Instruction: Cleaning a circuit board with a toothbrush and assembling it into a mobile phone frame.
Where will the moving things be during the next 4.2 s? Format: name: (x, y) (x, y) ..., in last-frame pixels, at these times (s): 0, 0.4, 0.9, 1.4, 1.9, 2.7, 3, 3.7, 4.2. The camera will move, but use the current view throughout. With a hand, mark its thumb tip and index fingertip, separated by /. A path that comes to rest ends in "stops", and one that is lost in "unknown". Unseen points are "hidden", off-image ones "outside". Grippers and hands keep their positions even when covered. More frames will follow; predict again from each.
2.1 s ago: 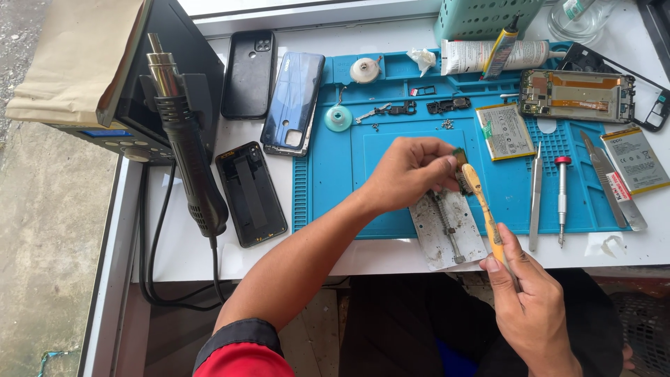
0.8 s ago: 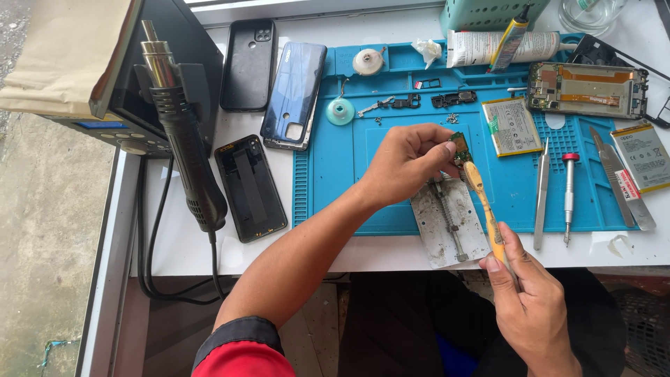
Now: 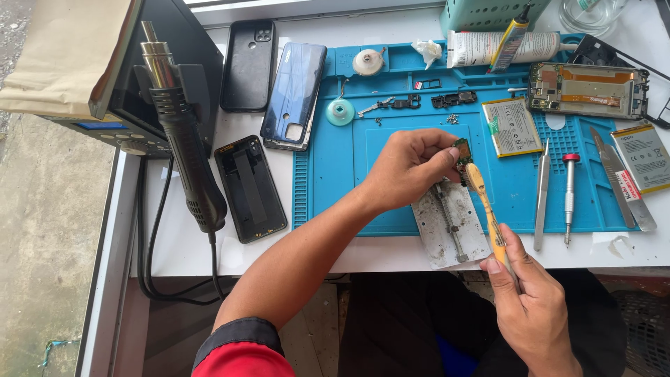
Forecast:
small green circuit board: (463, 160) (463, 162) (468, 171) (469, 177) (470, 172) (461, 167) (460, 166) (456, 158) (457, 156)
left hand: (458, 153)/(467, 157) (459, 155)/(469, 158) (463, 163)/(475, 166) (467, 168)/(475, 173) (468, 177)/(478, 168) (463, 170)/(466, 163) (461, 171)/(467, 162) (455, 160)/(464, 147) (457, 158)/(463, 144)

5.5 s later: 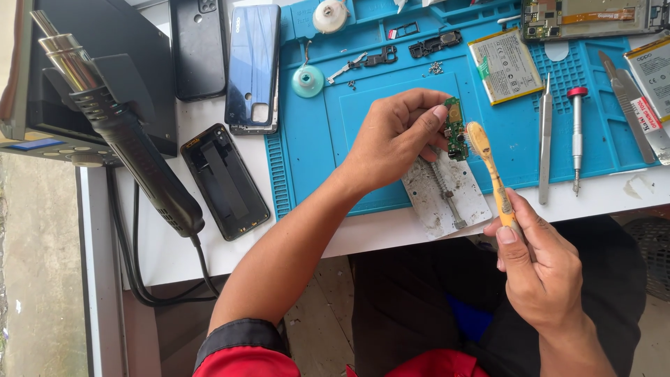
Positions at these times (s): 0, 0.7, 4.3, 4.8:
yellow toothbrush: (500, 194) (487, 196) (629, 125) (629, 125)
small green circuit board: (455, 129) (457, 126) (436, 167) (436, 167)
left hand: (445, 110)/(455, 103) (449, 116)/(454, 119) (437, 104)/(498, 181) (439, 103)/(496, 183)

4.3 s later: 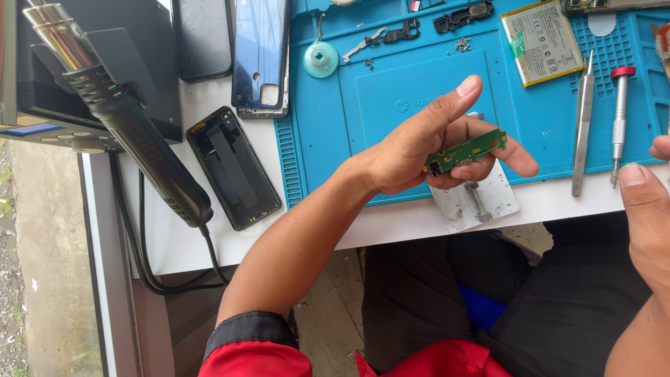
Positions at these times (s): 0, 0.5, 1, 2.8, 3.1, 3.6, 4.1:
small green circuit board: (466, 152) (465, 152) (467, 151) (480, 144) (501, 138) (502, 135) (501, 131)
left hand: (473, 79)/(534, 168) (475, 78)/(532, 170) (476, 80)/(530, 172) (495, 129)/(531, 141) (504, 148)/(523, 130) (507, 161)/(513, 130) (512, 150)/(491, 139)

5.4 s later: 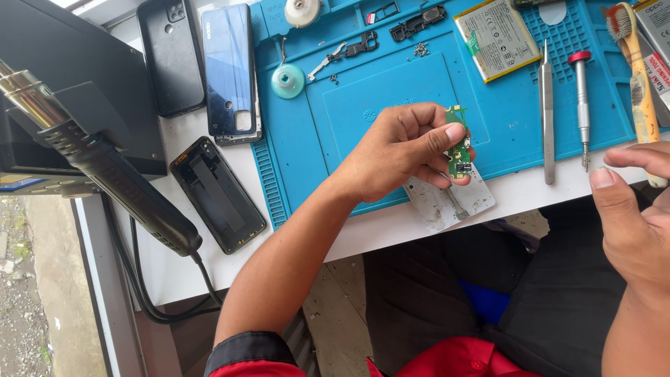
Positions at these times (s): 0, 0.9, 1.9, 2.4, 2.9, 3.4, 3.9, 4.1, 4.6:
small green circuit board: (457, 142) (454, 138) (456, 138) (455, 142) (461, 153) (548, 142) (548, 184) (578, 178) (602, 171)
metal circuit board clamp holder: (447, 188) (447, 188) (447, 188) (447, 188) (447, 188) (447, 188) (447, 188) (453, 179) (477, 178)
left hand: (458, 132)/(451, 146) (467, 165)/(438, 144) (470, 163)/(444, 152) (466, 143)/(439, 156) (461, 125)/(459, 160) (416, 90)/(432, 89) (404, 129)/(445, 113) (415, 157)/(451, 140) (434, 159)/(453, 147)
right hand: (602, 166)/(612, 157) (601, 166)/(614, 157) (598, 166)/(609, 158) (596, 169)/(608, 160) (461, 189)/(469, 182) (573, 151)/(589, 149) (587, 180)/(592, 172) (607, 186)/(612, 179) (615, 195)/(623, 176)

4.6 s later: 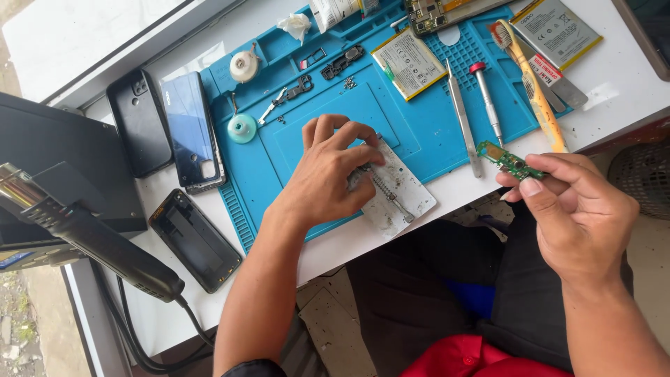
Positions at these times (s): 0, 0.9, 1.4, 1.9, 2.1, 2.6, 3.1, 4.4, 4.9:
small green circuit board: (510, 162) (521, 210) (607, 223) (608, 222) (607, 222) (610, 219) (610, 216) (598, 216) (590, 212)
metal circuit board clamp holder: (389, 190) (389, 186) (387, 193) (367, 190) (335, 183) (263, 138) (217, 21) hidden hidden
left hand: (371, 177)/(386, 164) (353, 145)/(326, 173) (383, 166)/(356, 205) (372, 170)/(362, 195) (346, 172)/(336, 200) (265, 138)/(250, 169) outside unknown
right hand: (523, 181)/(527, 164) (544, 227)/(544, 214) (622, 238)/(627, 229) (625, 237)/(626, 228) (626, 236)/(626, 228) (625, 236)/(632, 227) (624, 232)/(629, 223) (618, 227)/(617, 220) (610, 224)/(609, 218)

